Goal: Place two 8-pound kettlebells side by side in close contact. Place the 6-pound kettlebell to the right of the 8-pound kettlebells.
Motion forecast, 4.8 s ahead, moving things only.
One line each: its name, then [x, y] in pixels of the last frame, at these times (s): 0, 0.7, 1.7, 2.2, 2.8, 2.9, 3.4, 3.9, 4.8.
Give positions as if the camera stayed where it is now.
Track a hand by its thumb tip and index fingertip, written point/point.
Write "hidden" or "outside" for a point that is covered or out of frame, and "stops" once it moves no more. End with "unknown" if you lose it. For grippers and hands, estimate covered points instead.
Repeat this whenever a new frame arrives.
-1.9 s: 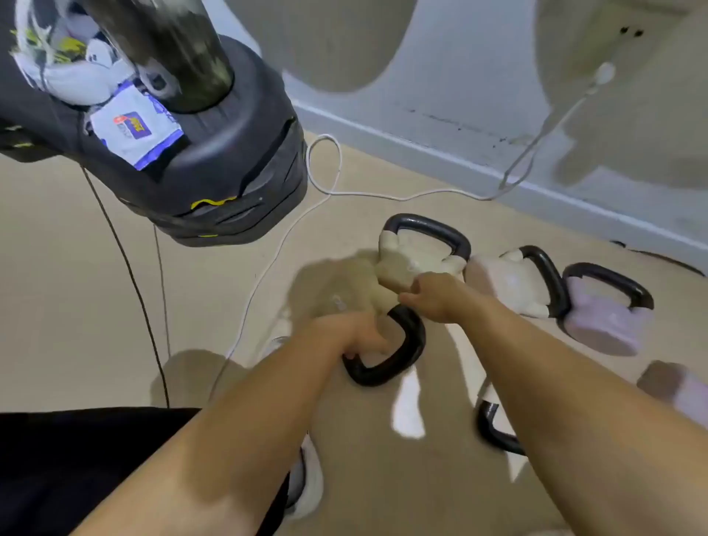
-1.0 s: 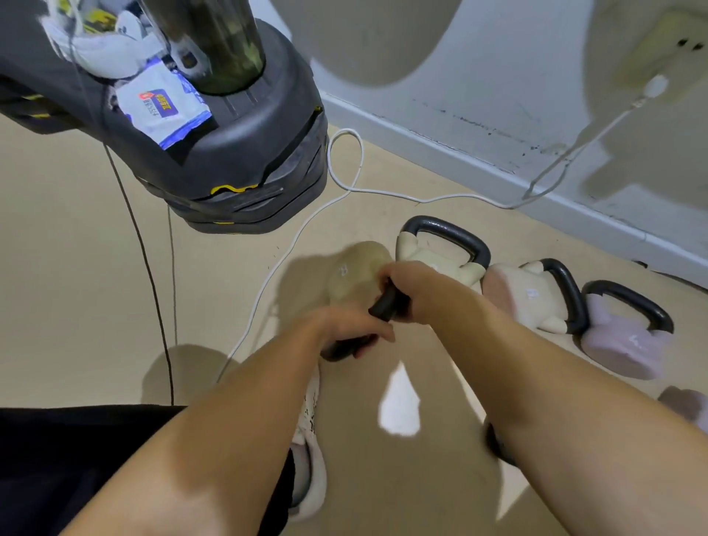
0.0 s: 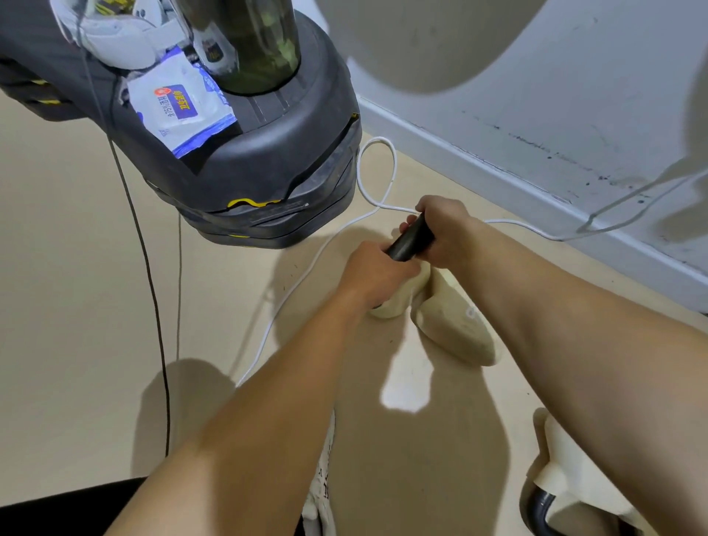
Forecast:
pale green 8-pound kettlebell with black handle: [403, 285] [428, 276] [404, 264] stops
pale green 8-pound kettlebell with black handle: [454, 315] [454, 315] [473, 306] [471, 341] [474, 313] [472, 303] [460, 294] [460, 291] [469, 307]
left hand: [413, 266]/[404, 269] [454, 199]/[440, 191] [501, 295]/[488, 312] [466, 344]/[438, 390] [479, 338]/[492, 344] [480, 329]/[491, 337] [457, 327]/[461, 338] [463, 327]/[464, 338] [588, 359]/[592, 371]
right hand: [417, 215]/[415, 214] [487, 229]/[477, 236] [508, 273]/[513, 260] [518, 321]/[523, 338] [510, 269]/[495, 291] [512, 257]/[497, 281] [505, 252]/[476, 276] [503, 248]/[478, 270] [638, 336]/[634, 346]

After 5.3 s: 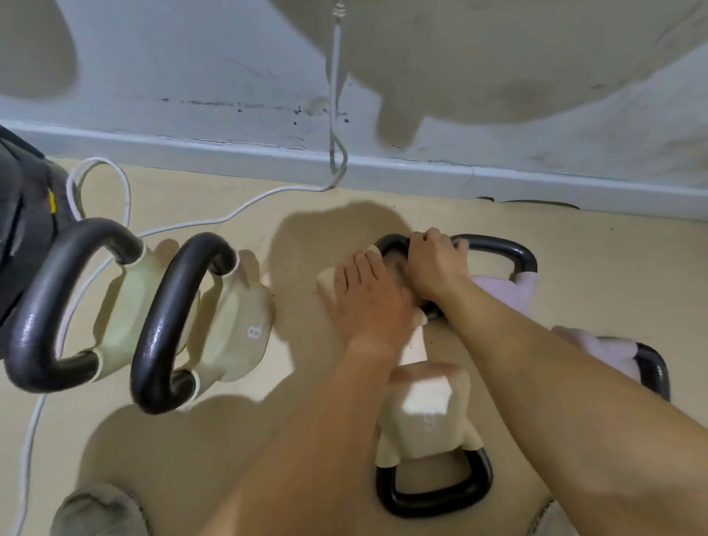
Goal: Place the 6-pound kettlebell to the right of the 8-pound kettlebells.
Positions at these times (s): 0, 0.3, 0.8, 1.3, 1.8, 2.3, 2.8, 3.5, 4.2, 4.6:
cream 6-pound kettlebell with black handle: [382, 287] [383, 287] [327, 317] [298, 333] [293, 329] [311, 333] stops
cream 6-pound kettlebell with black handle: [428, 429] [428, 429] [428, 429] [428, 429] [428, 429] [428, 429] [420, 406] [416, 351] [393, 328] [394, 331]
left hand: [395, 285]/[369, 253] [391, 294]/[370, 267] [337, 330]/[290, 312] [293, 359]/[308, 367] [298, 371]/[312, 366] [393, 440]/[385, 464] [410, 420]/[398, 454] [426, 386]/[449, 389] [393, 384]/[408, 384] [388, 376]/[402, 377]
right hand: [409, 251]/[416, 246] [409, 242]/[420, 239] [317, 286]/[322, 296] [307, 266]/[292, 294] [299, 263]/[285, 300] [390, 424]/[387, 450] outside/[408, 519] [395, 288]/[406, 328] [407, 266]/[401, 289] [415, 265]/[395, 304]

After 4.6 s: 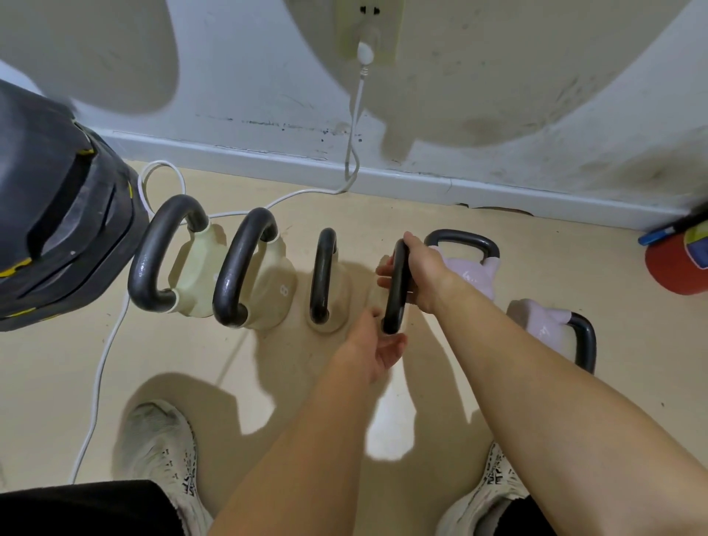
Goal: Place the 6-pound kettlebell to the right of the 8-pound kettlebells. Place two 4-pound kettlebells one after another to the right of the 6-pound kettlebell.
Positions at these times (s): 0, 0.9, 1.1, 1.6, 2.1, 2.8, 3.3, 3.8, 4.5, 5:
lilac 4-pound kettlebell with black handle: [467, 267] [461, 270] [457, 270] [472, 302] [453, 312] [455, 308] [464, 302] stops
lilac 4-pound kettlebell with black handle: [551, 332] [551, 332] [551, 332] [551, 332] [551, 332] [551, 332] [551, 332] [540, 341] [536, 346] [505, 317]
left hand: [385, 315]/[395, 321] [472, 258]/[457, 250] [480, 263]/[467, 267] [479, 317]/[475, 314] [463, 329]/[473, 329] [461, 318]/[473, 327] [481, 376]/[493, 380] [556, 355]/[552, 372] [551, 359]/[548, 372] [528, 342]/[535, 349]
right hand: [406, 235]/[391, 262] [486, 247]/[480, 238] [471, 248]/[471, 238] [472, 288]/[482, 301] [469, 257]/[452, 290] [476, 249]/[446, 284] [546, 286]/[528, 305] [578, 341]/[593, 354] [580, 339]/[597, 346] [532, 271]/[531, 290]

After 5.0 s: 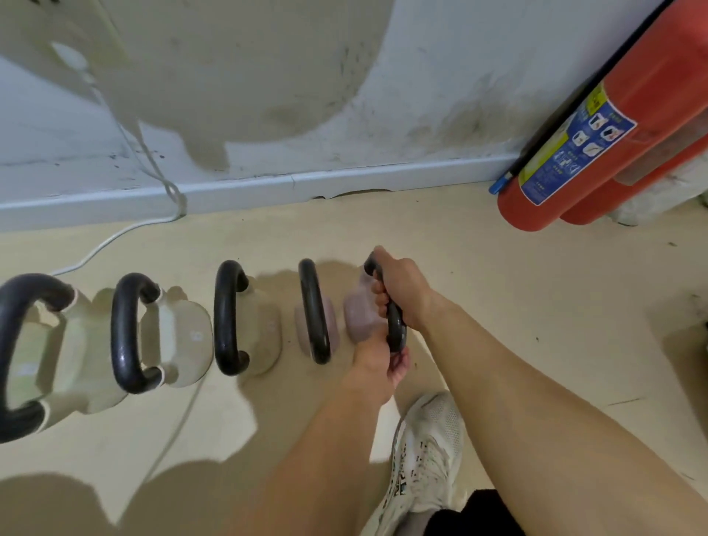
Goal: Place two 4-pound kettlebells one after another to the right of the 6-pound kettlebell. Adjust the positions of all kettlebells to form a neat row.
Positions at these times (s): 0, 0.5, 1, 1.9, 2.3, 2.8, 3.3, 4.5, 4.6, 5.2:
pale green 8-pound kettlebell with black handle: [64, 359] [64, 359] [64, 359] [64, 359] [59, 361] [52, 367] [52, 368] [51, 360] stops
lilac 4-pound kettlebell with black handle: [374, 307] [377, 302] [376, 303] [347, 282] stops
left hand: [394, 328]/[402, 334] [394, 323]/[403, 327] [392, 317]/[406, 325] [80, 473]/[117, 461] [8, 407]/[70, 399] [19, 380]/[38, 383] [17, 378]/[33, 382] [116, 405]/[137, 410] [130, 369]/[172, 377] [147, 362]/[164, 358]
right hand: [375, 257]/[376, 278] [380, 246]/[376, 274] [375, 244]/[366, 275] [89, 293]/[120, 311] outside/[22, 302] outside outside [51, 249]/[75, 254] [104, 272]/[138, 261] [127, 293]/[124, 301]

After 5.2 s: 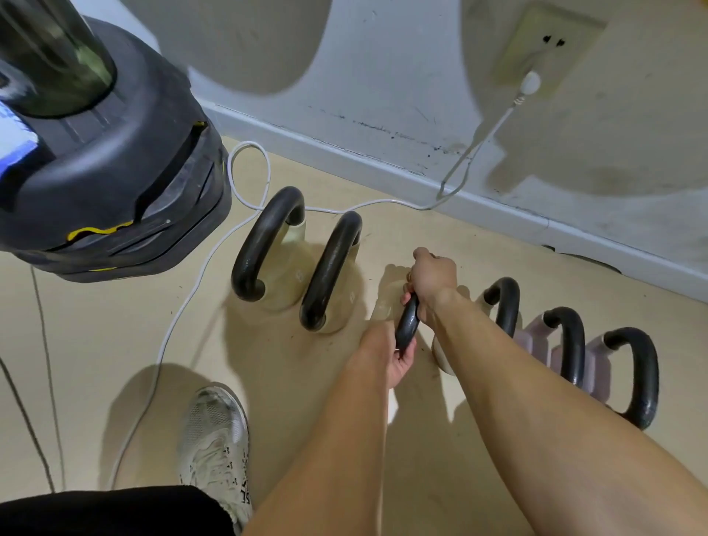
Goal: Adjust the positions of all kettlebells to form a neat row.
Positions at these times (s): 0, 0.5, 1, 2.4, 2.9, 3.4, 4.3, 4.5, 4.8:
cream 6-pound kettlebell with black handle: [400, 309] [385, 306] [382, 303] [388, 306] stops
cream 6-pound kettlebell with black handle: [481, 320] [481, 320] [481, 320] [454, 326] [444, 322] [443, 323] stops
lilac 4-pound kettlebell with black handle: [555, 345] [555, 345] [555, 345] [555, 345] [555, 345] [555, 345] [555, 345] [555, 345] [553, 359]
left hand: [402, 322]/[410, 325] [383, 320]/[396, 327] [384, 318]/[398, 327] [454, 345]/[468, 344] [448, 352]/[461, 347] [446, 343]/[459, 345] [448, 355]/[467, 356] [486, 388]/[485, 397] [547, 381]/[553, 389]
right hand: [416, 262]/[417, 268] [396, 260]/[399, 266] [395, 256]/[395, 268] [484, 276]/[469, 285] [473, 275]/[459, 283] [471, 273]/[458, 283] [471, 274]/[459, 285] [544, 277]/[547, 268] [567, 310]/[560, 308]

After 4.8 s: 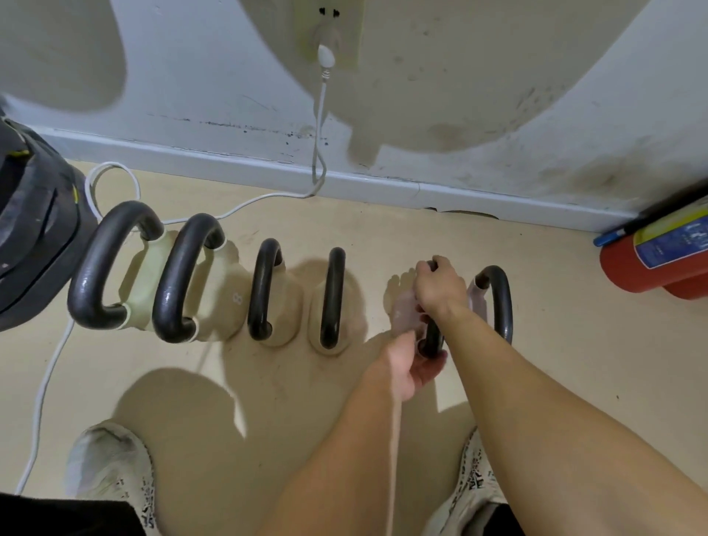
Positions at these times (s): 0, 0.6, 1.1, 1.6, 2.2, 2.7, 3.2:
lilac 4-pound kettlebell with black handle: [418, 312] [374, 312] [386, 311] stops
lilac 4-pound kettlebell with black handle: [490, 303] [490, 303] [490, 303] [490, 303] [478, 315] [466, 317] [444, 316]
left hand: [424, 332]/[434, 338] [384, 330]/[391, 333] [388, 319]/[400, 329] [389, 322]/[404, 332] [464, 350]/[472, 362] [463, 340]/[468, 337] [451, 341]/[453, 336]
right hand: [427, 263]/[429, 263] [391, 260]/[384, 273] [399, 256]/[392, 267] [402, 258]/[395, 267] [503, 273]/[518, 269] [485, 275]/[470, 289] [459, 268]/[447, 279]

